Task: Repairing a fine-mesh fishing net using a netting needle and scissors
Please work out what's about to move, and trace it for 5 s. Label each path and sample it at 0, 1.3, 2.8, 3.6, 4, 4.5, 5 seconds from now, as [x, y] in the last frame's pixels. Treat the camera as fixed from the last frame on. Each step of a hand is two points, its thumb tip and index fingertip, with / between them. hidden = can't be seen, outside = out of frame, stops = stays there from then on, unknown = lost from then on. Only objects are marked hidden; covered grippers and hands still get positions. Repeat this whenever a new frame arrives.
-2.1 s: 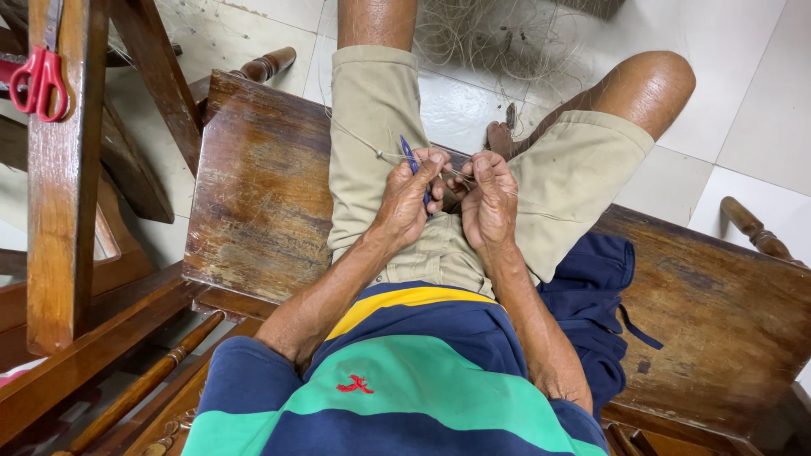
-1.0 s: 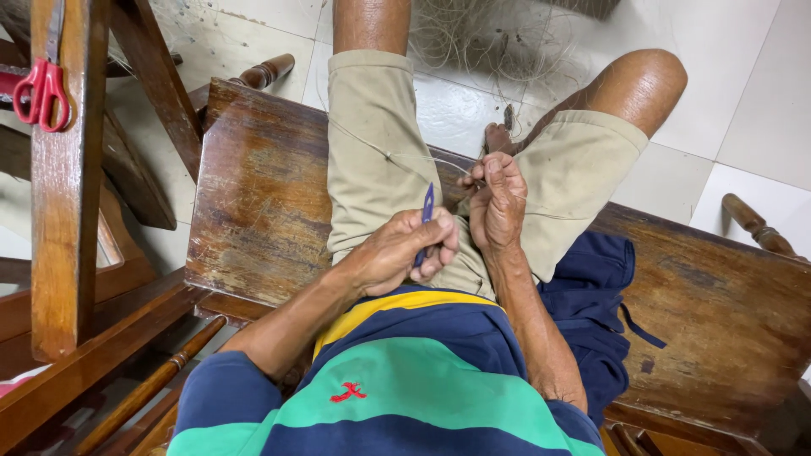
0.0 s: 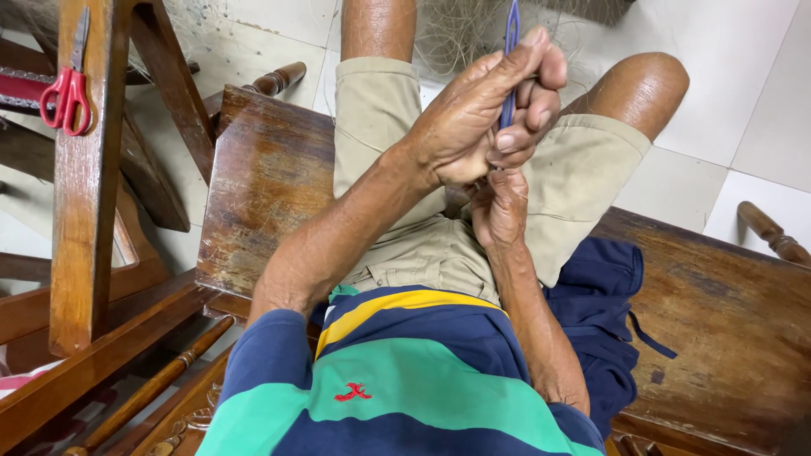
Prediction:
purple netting needle: [509, 66] [544, 45] [491, 143] [500, 154] [482, 134] [479, 150] [480, 154]
left hand: [537, 36]/[556, 81] outside/[594, 49] [491, 163]/[496, 141] [485, 145]/[491, 145] [471, 134]/[477, 132] [486, 149]/[479, 147] [484, 154]/[484, 152]
right hand: [491, 165]/[493, 146] [474, 171]/[480, 167] [490, 171]/[492, 171] [487, 172]/[486, 177] [490, 173]/[492, 173] [497, 179]/[494, 166] [507, 171]/[498, 170]

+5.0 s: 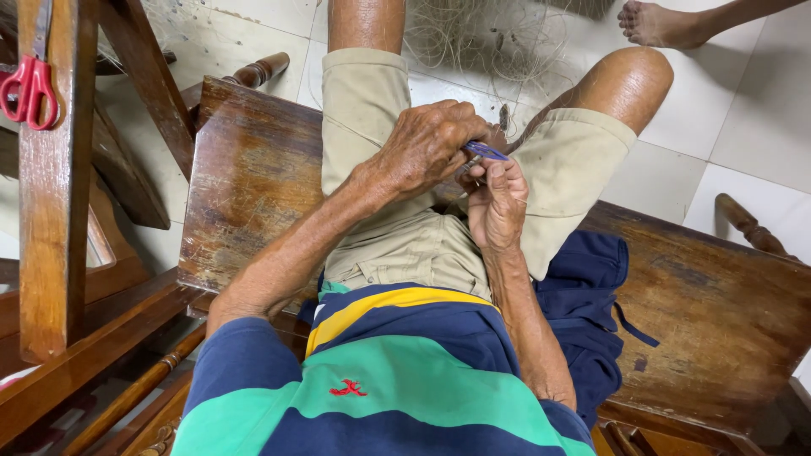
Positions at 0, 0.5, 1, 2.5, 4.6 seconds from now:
purple netting needle: [473, 147] [468, 133] [473, 155] [507, 174] hidden
clear fishing net line: [464, 168] [463, 169] [461, 166] hidden [446, 179]
left hand: [477, 148]/[476, 145] [485, 142]/[485, 124] [466, 144]/[468, 150] [514, 180]/[517, 169] unknown

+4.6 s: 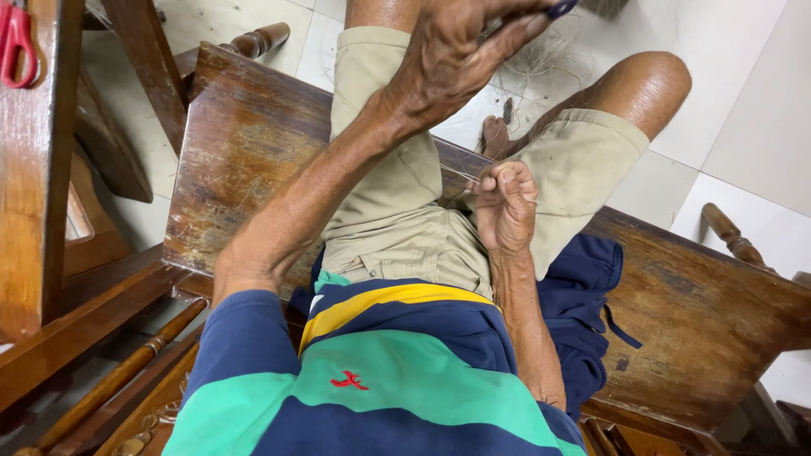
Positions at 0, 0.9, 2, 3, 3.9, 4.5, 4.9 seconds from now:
purple netting needle: hidden [688, 105] [678, 96] [574, 92] [510, 177] [515, 192] [516, 201]
clear fishing net line: [456, 172] [491, 202] [474, 202] [476, 201] [468, 202] [470, 204] [445, 189]
right hand: [504, 171]/[499, 174] [533, 202]/[527, 207] [513, 210]/[501, 208] [511, 208]/[499, 208] [504, 205]/[491, 206] stops

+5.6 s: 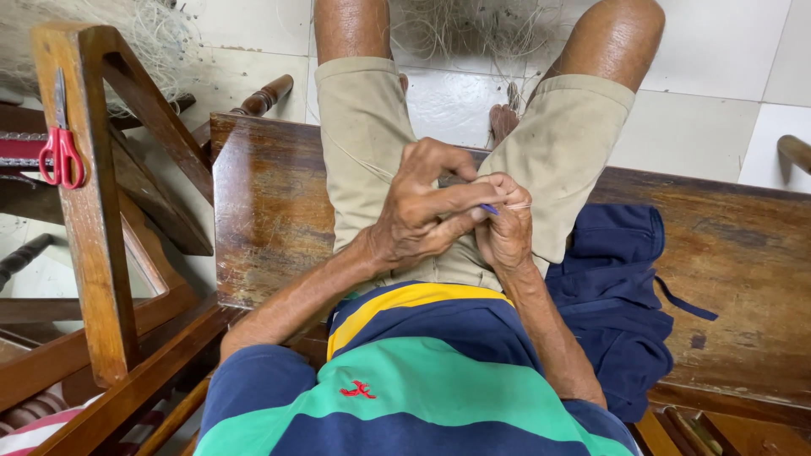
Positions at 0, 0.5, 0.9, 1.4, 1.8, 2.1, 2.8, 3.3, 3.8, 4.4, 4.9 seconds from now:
purple netting needle: [479, 204] [418, 339] [412, 347] [417, 357] [441, 331] [460, 317] [487, 298] [445, 190] [448, 191] [455, 187] [480, 178]
clear fishing net line: [387, 175] [446, 191] [445, 192] [445, 190] [444, 185] [442, 179] [441, 185] [454, 197] [454, 198] [379, 174] [385, 176]
left hand: [483, 214]/[500, 195] [437, 331]/[459, 320] [415, 350]/[446, 342] [421, 352]/[448, 350] [436, 339]/[463, 342] [480, 331]/[493, 330] [492, 298]/[512, 289] [443, 195]/[446, 190] [447, 197]/[447, 195] [455, 191]/[461, 178] [490, 181]/[497, 169]

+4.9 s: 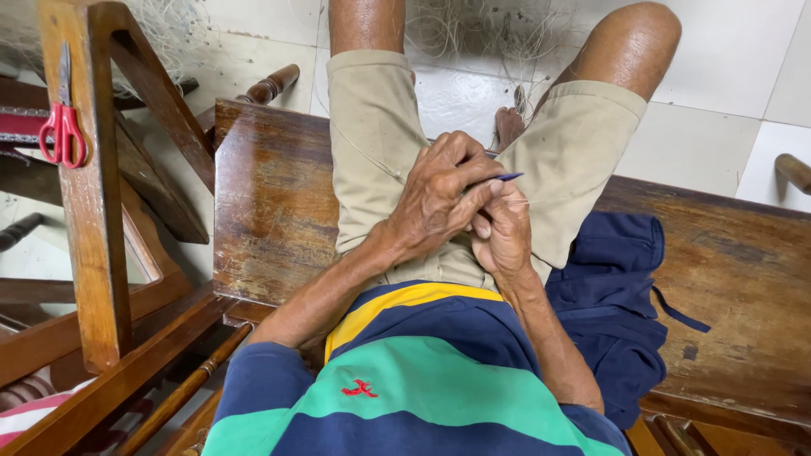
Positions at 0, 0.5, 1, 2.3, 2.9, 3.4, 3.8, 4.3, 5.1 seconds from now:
purple netting needle: [492, 179] [483, 104] [506, 115] [486, 185] [485, 180] [486, 187] [493, 165] [592, 99] [729, 135]
clear fishing net line: [393, 172] [454, 178] hidden [444, 150] [448, 146] [455, 162] [462, 176] [470, 193] hidden
left hand: [502, 183]/[509, 170] [498, 83]/[509, 81] [517, 117]/[524, 117] [496, 190]/[496, 179] [487, 185]/[482, 181] [496, 185]/[487, 174] [498, 167]/[492, 155] [581, 83]/[575, 83] [749, 121]/[701, 116]
right hand: [484, 184]/[480, 191] [490, 178]/[491, 181] [512, 172]/[513, 169] [523, 175]/[516, 178] [515, 172]/[509, 176] [513, 168]/[508, 173] [513, 172]/[506, 180] [510, 184]/[506, 190] [543, 183]/[543, 185]

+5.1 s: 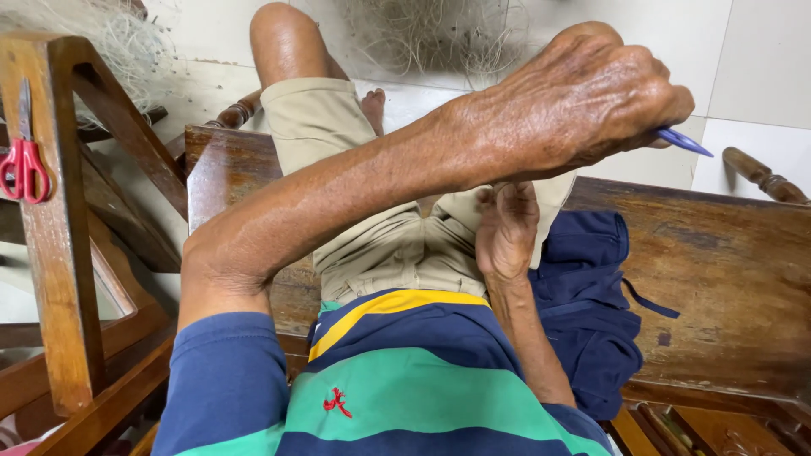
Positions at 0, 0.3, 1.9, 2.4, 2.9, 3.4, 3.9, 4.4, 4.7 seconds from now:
purple netting needle: [659, 133] [671, 104] hidden hidden hidden [358, 206] [343, 198] [282, 196] [264, 190]
clear fishing net line: hidden hidden [421, 202] [424, 198] [421, 196] [403, 191] [398, 189] [367, 181] [365, 176]
left hand: [674, 120]/[633, 118] [681, 117]/[667, 96] unknown
right hand: [508, 188]/[509, 190] [503, 187]/[497, 193] [481, 206]/[477, 214] [481, 201]/[476, 207] [491, 196]/[482, 207] [479, 192]/[469, 196] [467, 195]/[458, 192] [485, 174]/[453, 156] [560, 137]/[529, 112]

